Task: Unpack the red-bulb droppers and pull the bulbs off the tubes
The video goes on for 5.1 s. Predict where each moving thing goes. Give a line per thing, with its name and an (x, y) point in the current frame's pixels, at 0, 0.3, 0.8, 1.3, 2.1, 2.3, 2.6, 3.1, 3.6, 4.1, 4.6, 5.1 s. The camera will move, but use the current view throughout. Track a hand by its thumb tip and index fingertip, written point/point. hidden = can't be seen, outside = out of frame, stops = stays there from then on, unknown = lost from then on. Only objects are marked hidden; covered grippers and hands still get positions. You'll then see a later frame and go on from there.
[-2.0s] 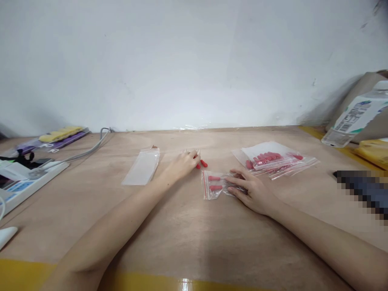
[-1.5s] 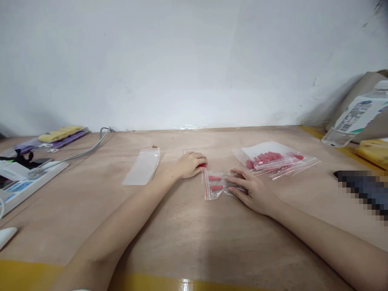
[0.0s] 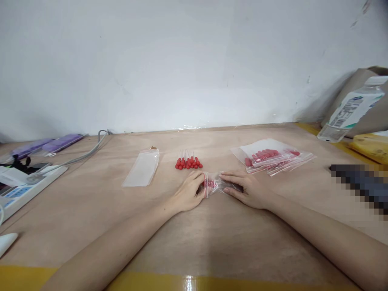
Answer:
clear zip bag with red seal: (221, 185) (221, 185) (217, 182) (217, 183) (217, 184) (217, 183) (217, 183) (217, 183) (214, 189) (234, 182) (226, 209) (203, 195)
pair of red-bulb droppers: (213, 184) (209, 185) (181, 163) (173, 149) (182, 159) (180, 160) stops
left hand: (209, 188)/(209, 188) (209, 188)/(211, 186) (179, 168)/(180, 160) (174, 151)/(180, 150) (186, 161)/(190, 159) (184, 158)/(186, 155) (187, 160)/(188, 158) (187, 167)/(185, 156) (198, 202)/(208, 196) (206, 186)/(211, 173) (211, 197)/(210, 190) (192, 189)/(199, 170)
right hand: (226, 189)/(218, 177) (226, 190)/(218, 177) (227, 189)/(219, 176) (227, 189)/(219, 177) (227, 189)/(219, 178) (227, 189)/(219, 178) (227, 189)/(219, 178) (227, 191)/(220, 178) (228, 199)/(218, 181) (251, 166)/(248, 161) (264, 163)/(255, 156) (259, 167)/(253, 160)

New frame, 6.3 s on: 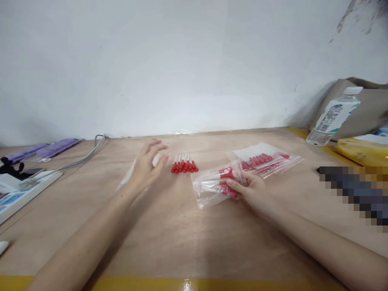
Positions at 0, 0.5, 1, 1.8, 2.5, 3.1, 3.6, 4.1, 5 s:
clear zip bag with red seal: (218, 184) (211, 194) (202, 192) (197, 193) (197, 190) (202, 188) stops
pair of red-bulb droppers: (223, 175) (213, 186) (203, 184) hidden hidden (204, 182) (204, 183) (204, 184) (229, 163)
small bunch of red-bulb droppers: (225, 188) (215, 198) (203, 198) (203, 198) (201, 197) (203, 192) stops
left hand: (167, 157)/(168, 150) (203, 207)/(214, 189) (203, 194)/(212, 187) (209, 190)/(218, 190) (207, 190)/(210, 190) (200, 189)/(204, 175) (200, 197)/(203, 178) (200, 197)/(202, 178) (200, 197)/(205, 182)
right hand: (228, 179)/(225, 177) (223, 184)/(216, 181) (223, 191)/(221, 193) (218, 192)/(215, 196) (220, 191)/(217, 195) (214, 185)/(208, 184) (209, 186)/(210, 180) (206, 189)/(205, 184) (233, 158)/(234, 155)

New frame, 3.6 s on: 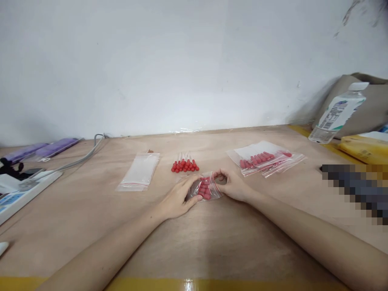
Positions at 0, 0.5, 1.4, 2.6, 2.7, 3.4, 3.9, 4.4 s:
pair of red-bulb droppers: (204, 183) (205, 184) (230, 162) (203, 163) stops
small bunch of red-bulb droppers: (203, 192) (203, 193) (203, 191) (201, 192) (202, 192) (205, 190) (213, 185) (221, 176)
right hand: (209, 186)/(211, 179) (207, 189)/(206, 183) (234, 156)/(235, 154) (220, 170)/(219, 166) (218, 179)/(218, 178) (210, 197)/(211, 191) (215, 192)/(213, 184) (227, 170)/(224, 167)

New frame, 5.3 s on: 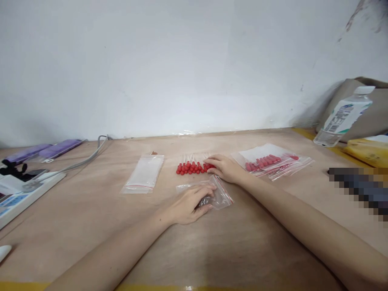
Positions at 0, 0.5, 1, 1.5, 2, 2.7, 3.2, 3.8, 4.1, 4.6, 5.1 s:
clear zip bag with red seal: (206, 195) (206, 199) (207, 200) (207, 204) (157, 162) (149, 171) (147, 174) stops
clear zip bag with red seal: hidden hidden hidden (273, 157) (273, 158) (270, 159) (263, 150) (207, 196) (208, 197) (204, 198) (204, 198)
small bunch of red-bulb droppers: hidden hidden hidden hidden hidden hidden (268, 145) (210, 189) (211, 189) hidden hidden
pair of red-bulb droppers: hidden hidden hidden hidden hidden hidden (267, 157) (212, 202) stops
left hand: (212, 207)/(217, 198) (212, 213)/(224, 202) (209, 207)/(218, 205) (199, 193)/(195, 186) (158, 157)/(149, 150) (165, 169)/(164, 162) (169, 158)/(169, 152) (210, 210)/(218, 197) (212, 200)/(217, 196) (218, 189)/(227, 194) (219, 189)/(228, 191)
right hand: (208, 169)/(204, 162) (227, 202)/(216, 188) (247, 175)/(242, 169) (270, 166)/(260, 159) (268, 166)/(261, 162) (273, 165)/(265, 163) (271, 151)/(265, 145) (217, 181)/(215, 188) (231, 191)/(227, 192) (228, 197)/(228, 198) (229, 196)/(228, 200)

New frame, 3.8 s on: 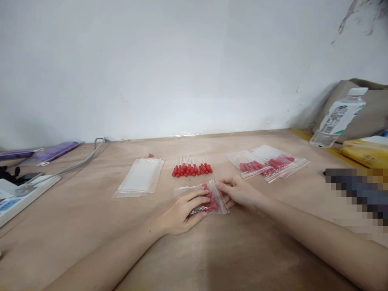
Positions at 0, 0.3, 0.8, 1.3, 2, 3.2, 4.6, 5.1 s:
small bunch of red-bulb droppers: (205, 192) (205, 192) hidden hidden hidden (207, 189) (220, 191) (223, 191)
pair of red-bulb droppers: (207, 205) (207, 207) (207, 207) (207, 208) (205, 205) (208, 200) (211, 194) (212, 194)
left hand: (204, 214)/(213, 200) (206, 203)/(211, 200) (213, 192)/(223, 196) (214, 192)/(223, 194) (217, 196)/(221, 200) (200, 207)/(202, 181) (202, 201)/(205, 183) (201, 201)/(204, 183)
right hand: (212, 184)/(211, 191) (226, 194)/(223, 195) (223, 200)/(223, 201) (224, 199)/(223, 203) (223, 201)/(220, 203) (216, 193)/(217, 195) (223, 195)/(218, 195) (226, 196)/(227, 194)

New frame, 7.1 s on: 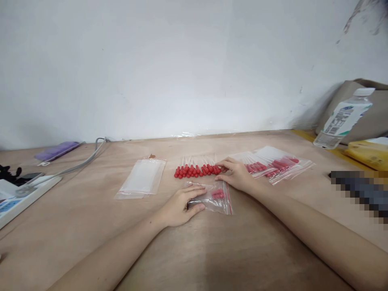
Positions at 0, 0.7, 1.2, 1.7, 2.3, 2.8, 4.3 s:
clear zip bag with red seal: (210, 197) (210, 197) (210, 197) (211, 197) (212, 198) (208, 197) (200, 199)
pair of red-bulb droppers: (215, 195) (215, 195) (215, 195) (215, 195) (217, 193) (227, 192) (222, 169)
left hand: (205, 207)/(210, 190) (205, 207)/(210, 190) (205, 206)/(210, 191) (206, 211)/(210, 190) (206, 209)/(211, 189) (202, 210)/(206, 191) (212, 223)/(215, 204)
right hand: (216, 178)/(214, 166) (223, 172)/(222, 171) (226, 168)/(224, 168) (226, 167)/(226, 166) (222, 197)/(224, 196) (233, 192)/(232, 188) (221, 176)/(219, 163)

